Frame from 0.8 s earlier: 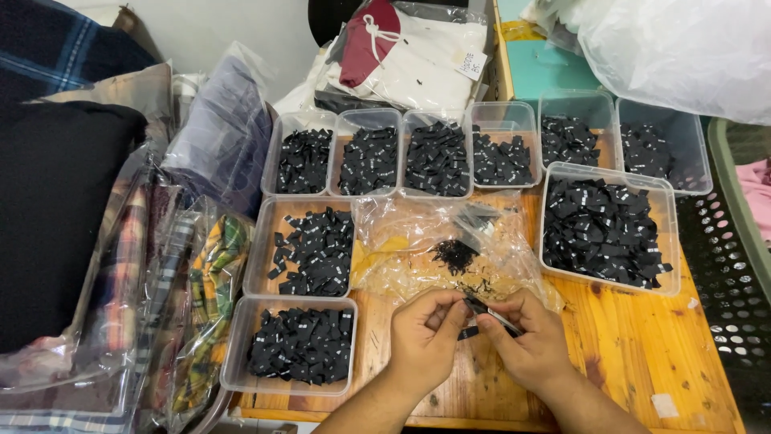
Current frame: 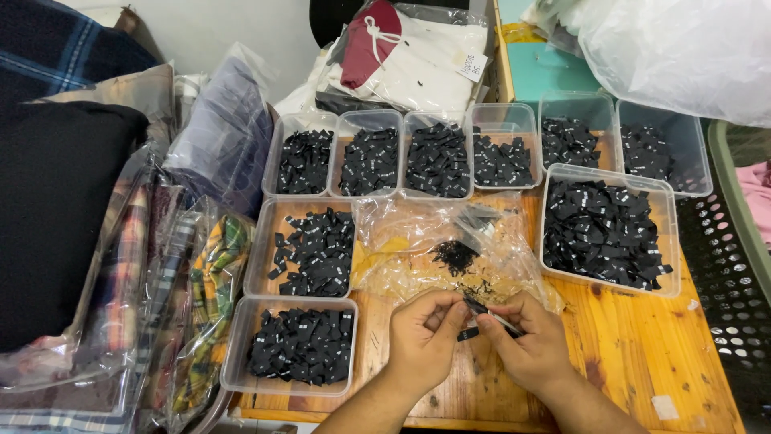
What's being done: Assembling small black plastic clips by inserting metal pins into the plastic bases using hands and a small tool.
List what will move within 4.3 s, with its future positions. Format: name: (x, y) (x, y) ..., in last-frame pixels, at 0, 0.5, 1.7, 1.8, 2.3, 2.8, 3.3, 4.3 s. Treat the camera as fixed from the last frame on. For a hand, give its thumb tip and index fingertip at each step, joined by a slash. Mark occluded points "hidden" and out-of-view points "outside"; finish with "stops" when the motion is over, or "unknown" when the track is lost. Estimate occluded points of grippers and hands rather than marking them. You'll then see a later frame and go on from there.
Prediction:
small black label tab: (467, 304) (469, 306) (468, 304) (468, 301) (465, 298) (455, 285) (458, 283) (465, 291)
left hand: (464, 305)/(469, 307) (468, 309)/(473, 308) (468, 305)/(473, 308) (466, 304)/(471, 305) (463, 302)/(467, 298) (451, 299)/(457, 274) (451, 296)/(459, 272) (469, 308)/(466, 284)
right hand: (485, 319)/(492, 316) (484, 319)/(493, 316) (483, 313)/(490, 311) (488, 311)/(495, 309) (490, 312)/(495, 306) (495, 309)/(501, 300) (493, 313)/(498, 299) (487, 316)/(490, 299)

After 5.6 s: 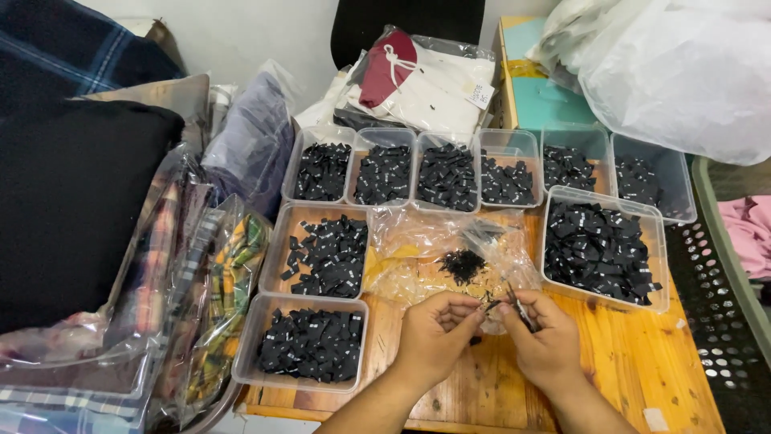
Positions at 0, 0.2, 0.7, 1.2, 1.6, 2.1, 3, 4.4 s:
small black thread snips: (520, 310) (527, 292) (493, 184) (476, 184) (517, 185) (521, 319) (497, 308) (504, 313)
small black label tab: (475, 341) (475, 341) (474, 344) (473, 346) (470, 345) (477, 320) (476, 298) (486, 301)
left hand: (482, 316)/(479, 305) (486, 324)/(481, 307) (474, 356)/(477, 349) (469, 356)/(471, 352) (473, 354)/(469, 352) (472, 324)/(480, 324) (475, 307)/(474, 302) (478, 308)/(485, 302)
right hand: (501, 311)/(502, 299) (511, 295)/(507, 292) (483, 187)/(488, 183) (469, 188)/(474, 178) (501, 181)/(503, 179) (500, 318)/(496, 305) (482, 309)/(479, 298) (487, 311)/(489, 303)

